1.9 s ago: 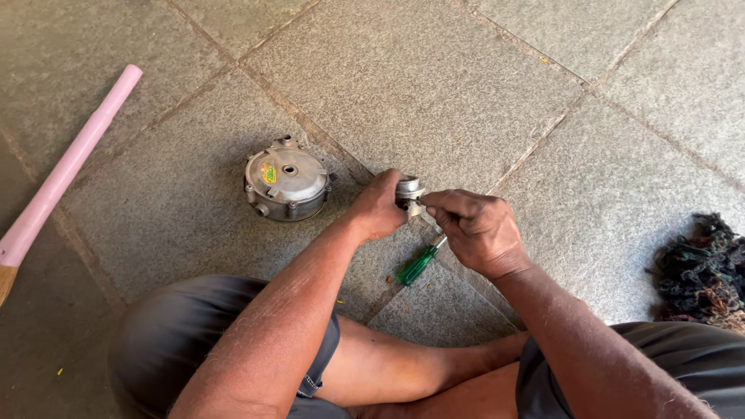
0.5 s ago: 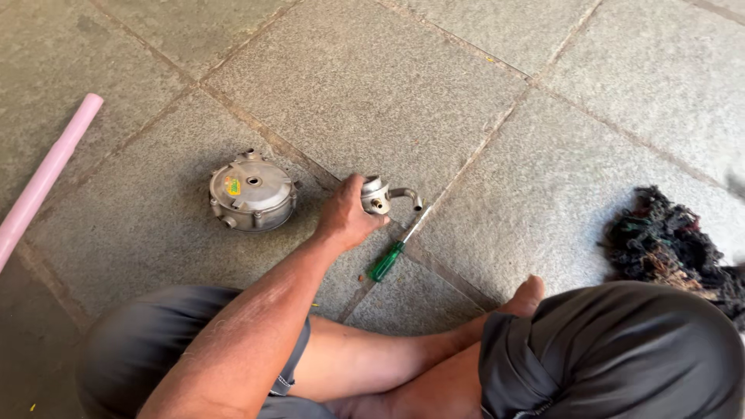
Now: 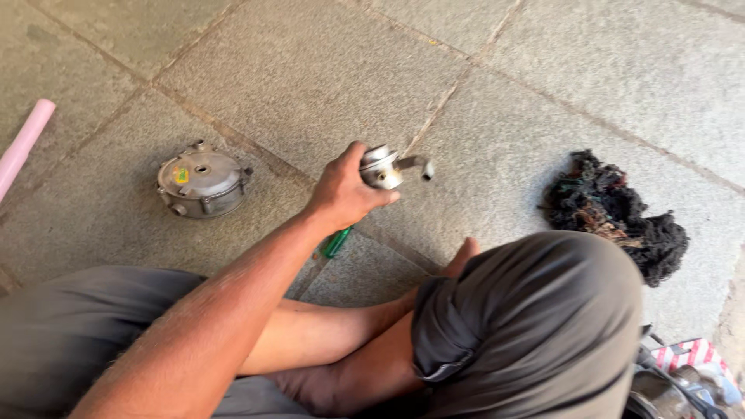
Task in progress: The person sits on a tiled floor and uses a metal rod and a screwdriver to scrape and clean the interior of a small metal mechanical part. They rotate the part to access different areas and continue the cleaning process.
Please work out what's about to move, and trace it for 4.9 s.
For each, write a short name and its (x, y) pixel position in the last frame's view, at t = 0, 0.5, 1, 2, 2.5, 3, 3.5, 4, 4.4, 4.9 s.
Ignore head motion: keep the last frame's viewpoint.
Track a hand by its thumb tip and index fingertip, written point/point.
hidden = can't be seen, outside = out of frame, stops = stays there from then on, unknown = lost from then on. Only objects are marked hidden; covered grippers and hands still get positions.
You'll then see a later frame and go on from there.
small metal part with curved pipe: (383, 169) (556, 153) (501, 169) (395, 195) (372, 169) (344, 150) (352, 158) (353, 158) stops
rusty hacksaw blade: hidden hidden hidden hidden hidden (422, 115) (431, 145) (426, 138) (437, 132) (434, 127)
left hand: (398, 195)/(375, 163) (561, 192)/(540, 148) (508, 203)/(485, 155) (415, 218)/(381, 192) (391, 189)/(364, 158) (364, 160)/(339, 149) (375, 172)/(342, 150) (374, 169)/(342, 147) (379, 168)/(344, 152) (381, 164)/(347, 158)
right hand: (549, 192)/(538, 186) (572, 228)/(556, 226) (529, 263)/(512, 262) (544, 220)/(523, 225) (637, 144)/(608, 141) (382, 110)/(375, 127) (387, 152)/(387, 146) (380, 145)/(384, 143) (390, 148)/(395, 146) (388, 141)/(394, 140)

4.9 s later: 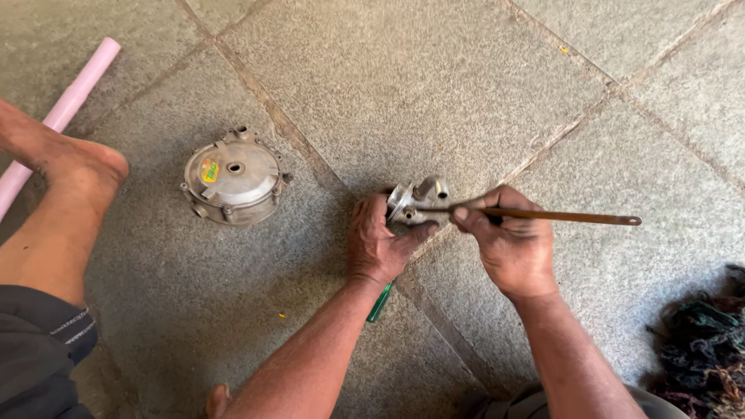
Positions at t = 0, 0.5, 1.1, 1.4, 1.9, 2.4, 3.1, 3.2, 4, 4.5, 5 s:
small metal part with curved pipe: (413, 205) (414, 195) (423, 208) (424, 214) (420, 216) (406, 229) (405, 229) (403, 230) (403, 226) stops
rusty hacksaw blade: (529, 214) (542, 199) (545, 195) (541, 204) (510, 257) (513, 246) (476, 284) (451, 277) (462, 280) (533, 248) (504, 234)
left hand: (440, 230)/(400, 204) (445, 219)/(394, 179) (440, 230)/(402, 190) (442, 236)/(403, 202) (435, 234)/(404, 204) (425, 251)/(392, 212) (421, 248)/(395, 212) (415, 246)/(396, 210) (418, 242)/(395, 210) (424, 242)/(390, 208) (425, 245)/(388, 210)
right hand: (458, 211)/(467, 214) (484, 192)/(489, 192) (489, 188)/(493, 187) (480, 197)/(485, 197) (467, 227)/(464, 231) (441, 232)/(442, 228) (423, 237)/(421, 235) (417, 231)/(416, 229) (424, 233)/(422, 229) (467, 222)/(475, 217) (440, 222)/(444, 220)

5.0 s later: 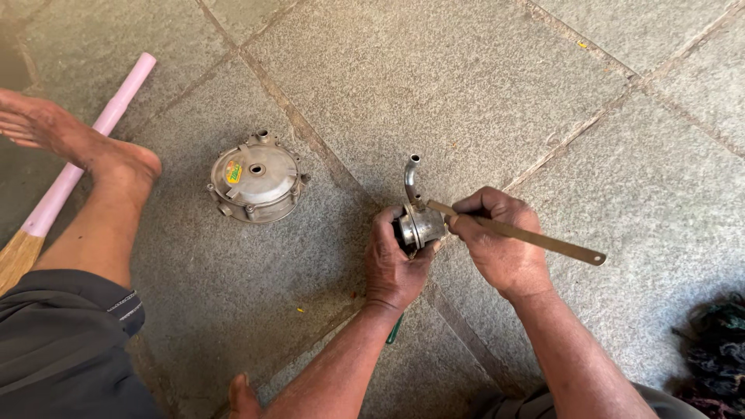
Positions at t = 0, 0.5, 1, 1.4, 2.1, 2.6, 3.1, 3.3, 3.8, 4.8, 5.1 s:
small metal part with curved pipe: (419, 223) (417, 221) (419, 222) (420, 221) (411, 209) (414, 208) (420, 212) stops
rusty hacksaw blade: (516, 232) (522, 231) (518, 226) (513, 228) (535, 216) (530, 214) (518, 211) (513, 218) (519, 219) (523, 210) (538, 206)
left hand: (438, 244)/(401, 210) (436, 243)/(401, 209) (439, 242)/(403, 207) (439, 243)/(403, 206) (426, 234)/(389, 189) (429, 234)/(398, 189) (432, 236)/(399, 190) stops
right hand: (451, 220)/(455, 219) (451, 223)/(450, 221) (450, 217)/(448, 213) (449, 214)/(452, 213) (459, 206)/(459, 196) (458, 203)/(455, 196) (457, 196)/(454, 192) (453, 202)/(449, 199) (460, 201)/(456, 199) (460, 206)/(456, 201) (471, 199)/(473, 196)

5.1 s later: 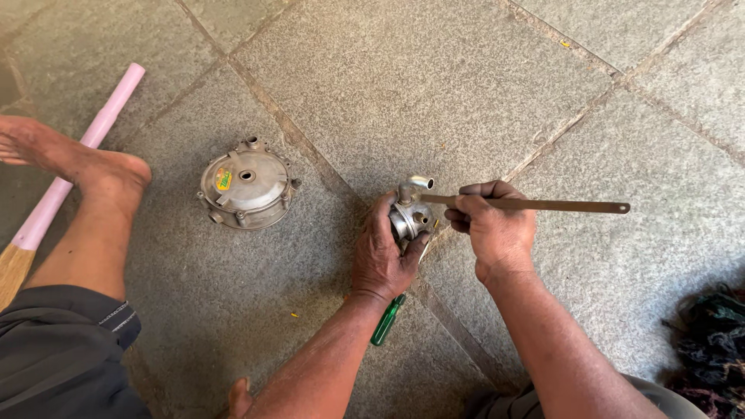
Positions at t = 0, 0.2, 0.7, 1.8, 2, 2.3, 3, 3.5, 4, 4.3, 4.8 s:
rusty hacksaw blade: (525, 204) (516, 205) (515, 204) (516, 202) (522, 200) (519, 202) (519, 198) (510, 200) (505, 193) (526, 200) (518, 202)
left hand: (428, 235)/(394, 194) (424, 234)/(394, 191) (416, 238)/(391, 190) (411, 241)/(391, 192) (413, 240)/(392, 192) (412, 241)/(392, 193) (415, 241)/(396, 195) (416, 240)/(398, 194) (418, 239)/(399, 195) (413, 242)/(398, 194) (414, 243)/(399, 195)
right hand: (460, 199)/(462, 196) (456, 202)/(456, 200) (453, 206)/(452, 203) (456, 205)/(454, 203) (456, 205)/(453, 205) (455, 203)/(454, 202) (454, 206)/(455, 203) (447, 209)/(447, 205) (440, 214)/(435, 211) stops

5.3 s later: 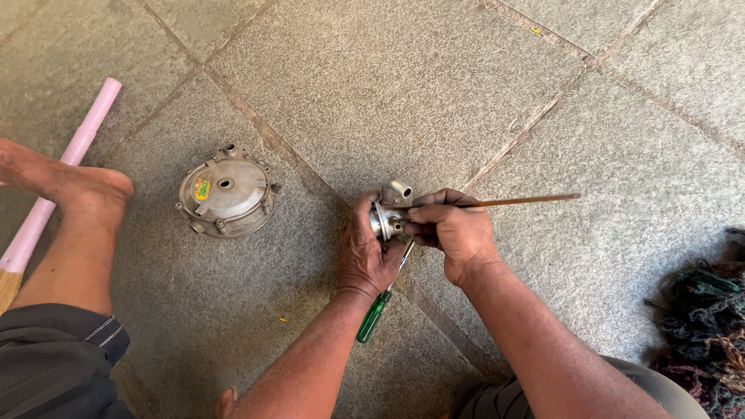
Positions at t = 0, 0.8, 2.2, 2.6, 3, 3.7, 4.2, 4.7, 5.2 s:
rusty hacksaw blade: (489, 204) (609, 161) (505, 165) (501, 165) (506, 162) (501, 159) (501, 158) (513, 153) (499, 161)
left hand: (403, 236)/(376, 191) (395, 239)/(376, 191) (398, 235)/(378, 190) (420, 234)/(380, 190) (421, 239)/(380, 196) (419, 240)/(379, 196) (420, 239)/(378, 196) (408, 239)/(376, 194) (405, 239)/(380, 191)
right hand: (417, 211)/(422, 207) (523, 165)/(527, 151) (440, 185)/(446, 182) (438, 186)/(444, 184) (437, 190)/(441, 184) (437, 187)/(443, 183) (436, 190)/(439, 184) (432, 188)/(430, 185) (430, 190)/(431, 187)

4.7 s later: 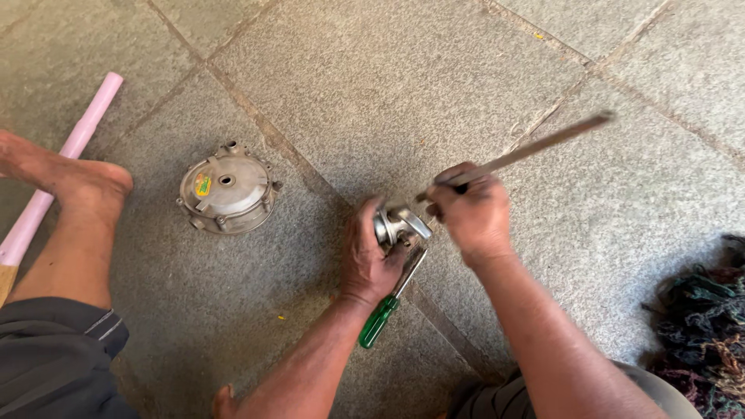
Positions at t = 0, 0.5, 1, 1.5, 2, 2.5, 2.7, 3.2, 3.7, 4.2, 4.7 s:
rusty hacksaw blade: (514, 156) (500, 163) (521, 155) (503, 156) (487, 162) (494, 162) (508, 159) (496, 157) (491, 162) (490, 163) (490, 187)
right hand: (433, 189)/(432, 186) (431, 191)/(432, 189) (435, 183)/(435, 182) (428, 190)/(427, 189) (423, 194)/(424, 190) (426, 193)/(428, 189) (429, 196)/(432, 190) (423, 198)/(423, 195) (423, 198)/(423, 196) (419, 202)/(420, 198) (413, 205)/(415, 209)

